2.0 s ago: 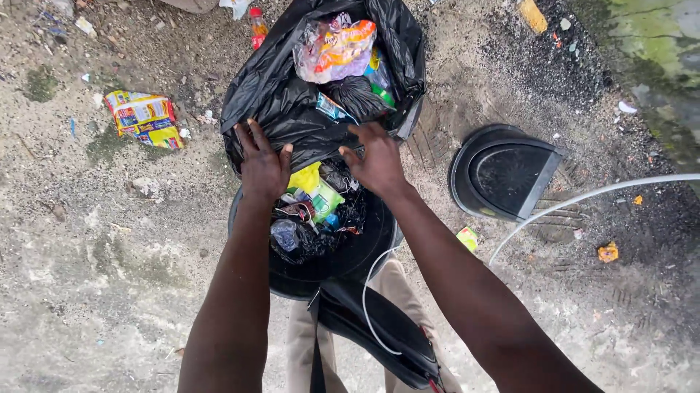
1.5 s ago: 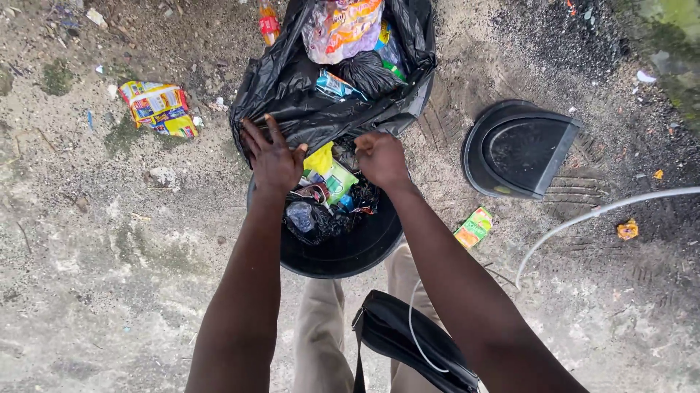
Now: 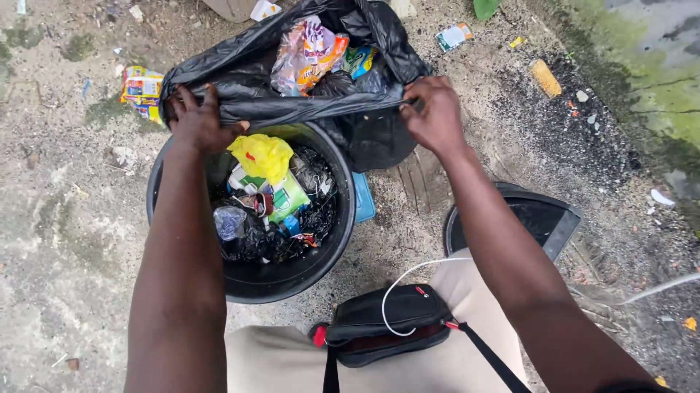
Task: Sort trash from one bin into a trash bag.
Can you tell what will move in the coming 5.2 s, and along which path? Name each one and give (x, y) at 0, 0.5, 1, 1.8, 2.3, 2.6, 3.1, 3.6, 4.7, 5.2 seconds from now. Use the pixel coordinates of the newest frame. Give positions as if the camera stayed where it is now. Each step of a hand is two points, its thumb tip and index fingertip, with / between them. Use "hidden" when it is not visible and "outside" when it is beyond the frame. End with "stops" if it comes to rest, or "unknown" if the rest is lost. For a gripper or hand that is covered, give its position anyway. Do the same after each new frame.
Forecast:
large black trash bag: (306, 76) (311, 94) (305, 93) (301, 58) (313, 66) (316, 62) (312, 68) (326, 63) (367, 51) (357, 34)
yellow plastic bag: (262, 156) (262, 156) (248, 165) (329, 135) (304, 49) (338, 43) (352, 28) (404, 64) stops
left hand: (248, 131)/(208, 82) (218, 107)/(185, 80) (240, 114)/(212, 89) (236, 83)/(214, 87) (245, 96)/(209, 66) (239, 96)/(202, 65) (236, 97)/(199, 69) (228, 89)/(187, 59) (242, 68)/(222, 68) (230, 79)/(210, 56)
right hand: (404, 114)/(402, 103) (299, 171)/(282, 165) (273, 183)/(266, 168) (360, 145)/(358, 99) (314, 68)/(320, 60) (348, 65)/(348, 58) (368, 57)/(372, 22) (438, 95)/(468, 9) (312, 124)/(309, 106) (321, 131)/(315, 117)

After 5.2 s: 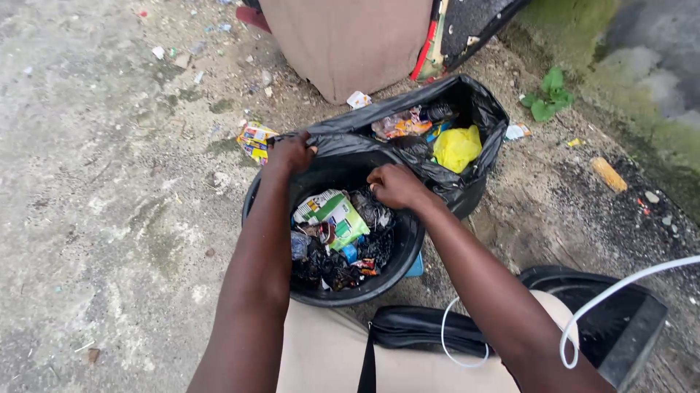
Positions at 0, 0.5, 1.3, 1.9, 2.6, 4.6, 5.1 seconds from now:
large black trash bag: (410, 136) (411, 141) (413, 144) (417, 143) (387, 140) (434, 173) (440, 175)
small red and cream carton: (318, 231) (318, 231) (311, 222) (324, 201) (420, 143) hidden hidden
black plastic bundle with pale blue wrapper: (306, 254) (306, 254) (306, 254) (306, 254) (306, 254) (296, 236) (304, 236)
left hand: (315, 151)/(306, 137) (321, 153)/(313, 139) (321, 152)/(315, 136) (318, 151)/(311, 134) (317, 158)/(317, 139) (317, 164)/(315, 163) (313, 166)/(311, 165)
right hand: (374, 188)/(370, 180) (360, 214)/(366, 215) (335, 241)/(325, 217) (353, 229)/(352, 205) (429, 170)/(443, 144) (292, 267)/(283, 240) (299, 238)/(300, 231)

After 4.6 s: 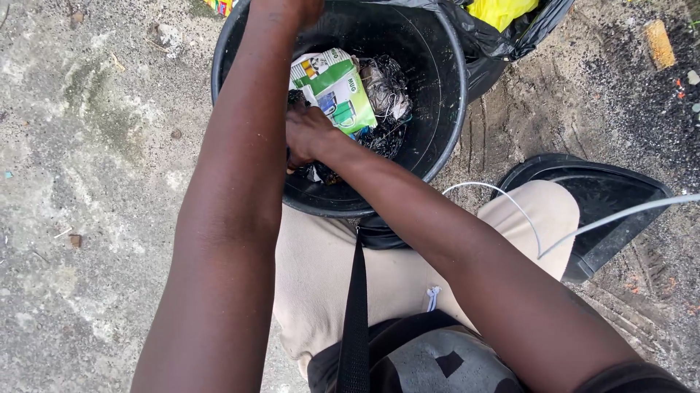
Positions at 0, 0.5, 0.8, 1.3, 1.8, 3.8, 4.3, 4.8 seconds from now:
large black trash bag: (498, 31) (503, 35) (485, 17) outside outside outside outside outside
black plastic bundle with pale blue wrapper: (295, 136) (305, 136) (327, 102) (480, 35) outside hidden hidden hidden
green and white mug box: (332, 91) (332, 91) (332, 91) (332, 91) (332, 91) (332, 91) (358, 82) (348, 86)
right hand: (292, 165)/(277, 128) (298, 125)/(299, 114) (346, 95)/(348, 94) (502, 29)/(503, 25) outside unknown

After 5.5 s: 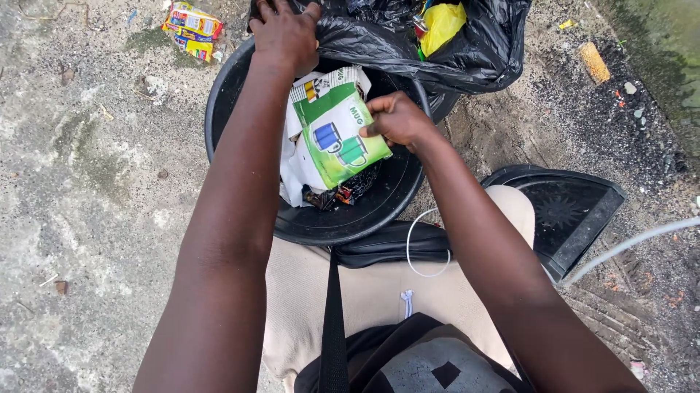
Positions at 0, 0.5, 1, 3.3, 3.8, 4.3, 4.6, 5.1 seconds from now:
large black trash bag: (416, 42) outside outside hidden hidden (417, 56) (390, 25) (381, 10)
green and white mug box: (337, 126) (431, 92) (477, 32) outside stops
small dark brownish plastic bag: (320, 199) (320, 199) (320, 199) (311, 194) (315, 190) (334, 121) (374, 38) (415, 4)
left hand: (312, 46)/(312, 11) (315, 31)/outside (312, 33)/(314, 1) unknown
right hand: (364, 135)/(357, 123) (484, 119)/(475, 94) (522, 18)/(510, 9) (316, 195)/(314, 174) (329, 191)/(330, 180) (357, 123)/(356, 111) (403, 52)/(410, 44) (440, 4)/(442, 2)

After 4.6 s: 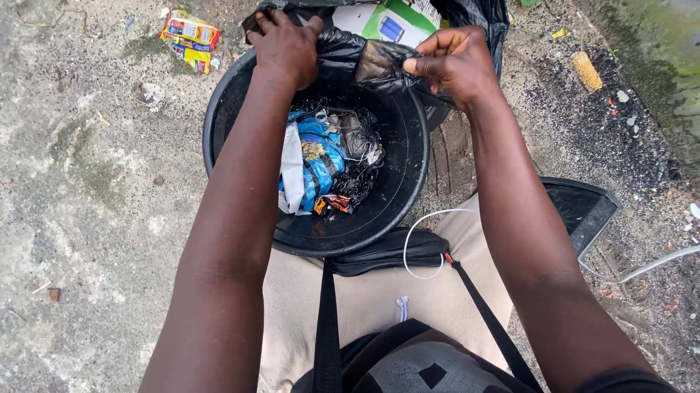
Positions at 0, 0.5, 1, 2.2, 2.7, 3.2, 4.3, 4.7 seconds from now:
large black trash bag: (394, 33) (386, 18) (389, 16) hidden (428, 64) (429, 56) (410, 53) (386, 31)
small dark brownish plastic bag: (385, 66) (423, 21) (387, 28) stops
white plastic bag with black print: (291, 167) (291, 167) (291, 167) (287, 174) (289, 163) (287, 164) (397, 124) outside
right hand: (408, 65)/(415, 58) (446, 14)/(448, 12) (423, 37)/(419, 31) (311, 172)/(284, 163) (315, 172)/(306, 168) (303, 158)/(287, 141) (420, 131)/(408, 113) (490, 8)/outside

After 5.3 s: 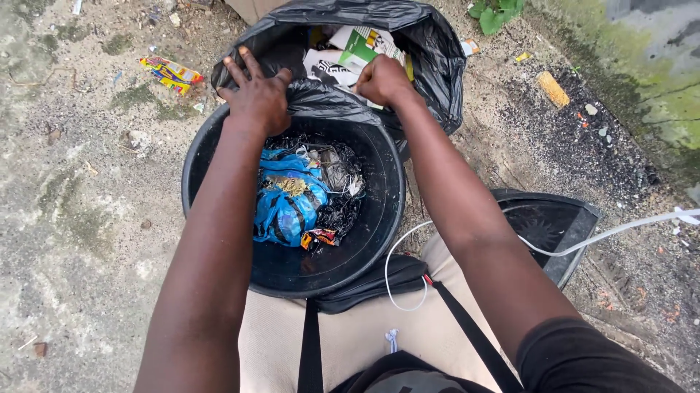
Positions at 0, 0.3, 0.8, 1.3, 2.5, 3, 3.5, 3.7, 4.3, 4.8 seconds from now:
large black trash bag: (350, 63) (347, 49) (352, 55) (375, 62) (379, 95) (377, 97) (374, 100) (371, 96) (357, 69) (352, 66)
white plastic bag with black print: (331, 70) (326, 55) (351, 65) (378, 104) stops
crumpled grey plastic with sticks: (341, 174) (341, 174) (341, 174) (341, 174) (341, 174) (331, 175) (335, 178) (336, 167) (392, 65) hidden
right hand: (359, 91)/(358, 86) (339, 85)/(340, 86) (386, 60)/(386, 55) (509, 32)/(514, 28) (331, 164)/(319, 162) (330, 168)/(325, 160) (335, 170)/(333, 159) (347, 158)/(341, 148) (399, 43)/(406, 30) (382, 59)/(376, 57)

